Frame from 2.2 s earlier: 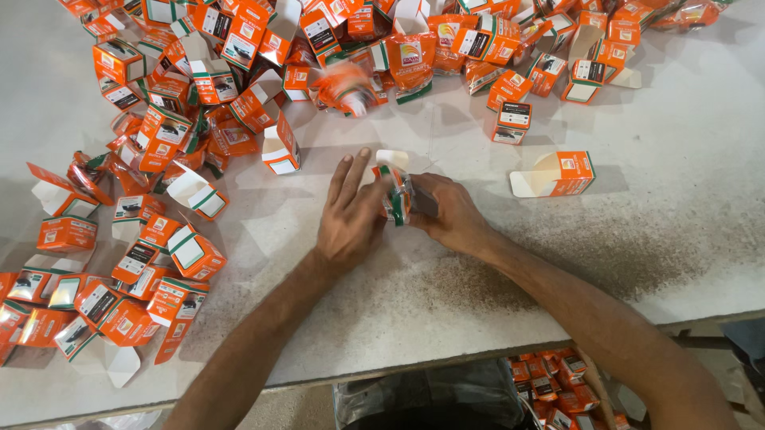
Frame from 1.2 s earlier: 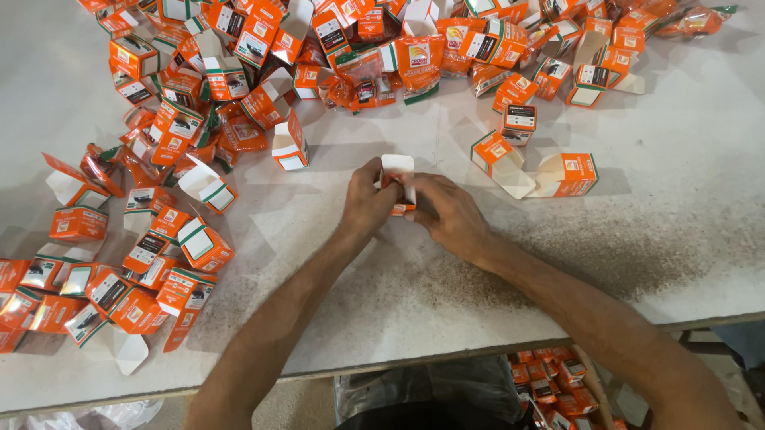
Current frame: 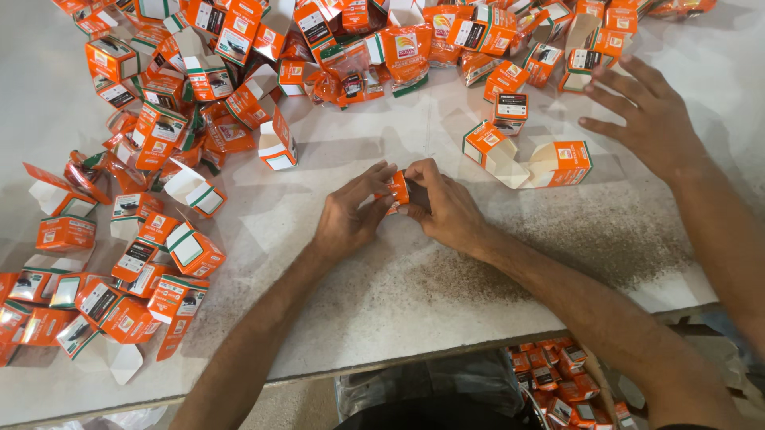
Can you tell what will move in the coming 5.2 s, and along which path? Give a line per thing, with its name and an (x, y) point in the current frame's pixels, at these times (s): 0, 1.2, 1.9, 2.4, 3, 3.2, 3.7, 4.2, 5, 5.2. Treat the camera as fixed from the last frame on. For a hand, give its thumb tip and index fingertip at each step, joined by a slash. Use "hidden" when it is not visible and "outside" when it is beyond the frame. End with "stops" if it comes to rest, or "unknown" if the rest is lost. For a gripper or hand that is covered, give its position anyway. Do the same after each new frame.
small orange carton: (403, 191) (567, 144) (567, 144) (567, 144) (567, 144) (567, 144) (567, 144) hidden hidden hidden
small orange carton: (493, 152) (456, 140) (408, 184) (405, 191) (398, 193) (398, 195) (404, 196) (402, 196) (512, 105) (512, 105)
orange and green plastic packet: (350, 86) (350, 86) (331, 151) (405, 199) hidden hidden hidden hidden hidden hidden
small orange carton: (277, 142) (277, 142) (277, 142) (277, 142) (277, 142) (277, 142) (277, 142) (277, 142) (402, 197) (392, 198)
orange and green plastic packet: hidden hidden (309, 117) (309, 117) (309, 117) (309, 117) (309, 117) (309, 117) (306, 117) (302, 131)
left hand: (389, 201)/(384, 188) (412, 163)/(428, 110) (353, 167)/(336, 135) (403, 207)/(401, 181) (399, 182)/(394, 184) (384, 184)/(385, 186) (401, 213)/(400, 190) (392, 230)/(402, 205) (314, 137)/(327, 107) (310, 142)/(306, 109)
right hand: (400, 209)/(412, 174) (439, 173)/(456, 141) (408, 211)/(410, 171) (406, 222)/(401, 176) (404, 219)/(404, 185) (405, 220)/(404, 189) (406, 215)/(417, 179) (409, 223)/(404, 200) (393, 222)/(406, 175) (393, 224)/(396, 181)

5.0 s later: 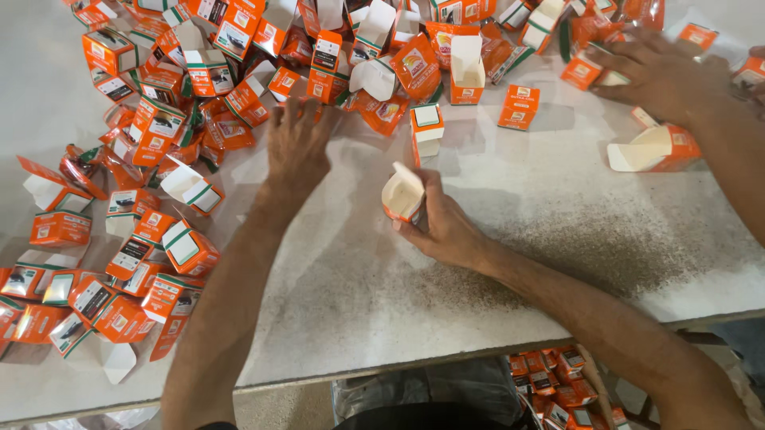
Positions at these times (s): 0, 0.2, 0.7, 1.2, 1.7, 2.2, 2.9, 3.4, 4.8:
small orange carton: (404, 198) (394, 200) (414, 209) (400, 197) (394, 189) (393, 190) (395, 192) (399, 201) (706, 88)
orange and green plastic packet: (308, 115) (304, 129) (392, 199) (394, 196) (386, 185) (390, 189) hidden hidden hidden
small orange carton: (427, 129) (427, 129) (427, 129) (427, 129) (427, 129) (427, 129) (427, 129) (427, 129) (458, 129)
orange and green plastic packet: (382, 112) (382, 112) (382, 112) (382, 112) (382, 112) (382, 112) (382, 112) (382, 112) (366, 110)
left hand: (316, 135)/(330, 105) (312, 140)/(308, 107) (382, 225)/(389, 205) (397, 205)/(394, 189) (398, 184)/(379, 178) (374, 176)/(388, 181) (380, 174)/(384, 174) (398, 227)/(399, 191) (354, 140)/(358, 103)
right hand: (395, 224)/(408, 176) (394, 226)/(398, 182) (399, 231)/(401, 190) (400, 227)/(401, 178) (399, 224)/(410, 165) (413, 217)/(397, 183) (409, 216)/(409, 173) (406, 216)/(419, 182) (453, 150)/(458, 107)

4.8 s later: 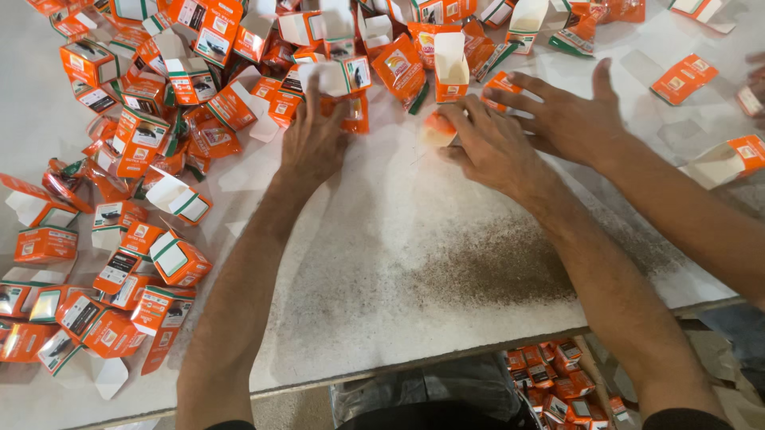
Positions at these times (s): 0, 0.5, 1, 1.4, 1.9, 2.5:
small orange carton: (440, 129) (383, 195) (380, 198) (376, 195) (366, 201) (368, 209)
orange and green plastic packet: (351, 112) (359, 126) (293, 175) (376, 204) (364, 201) (367, 211)
left hand: (342, 143)/(344, 105) (343, 143)/(359, 110) (314, 179)/(300, 150) (383, 218)/(381, 185) (368, 201)/(337, 168) (345, 202)/(361, 193)
right hand: (440, 149)/(443, 106) (392, 218)/(391, 183) (393, 219)/(388, 187) (389, 224)/(385, 198) (378, 232)/(377, 185) (384, 231)/(374, 208)

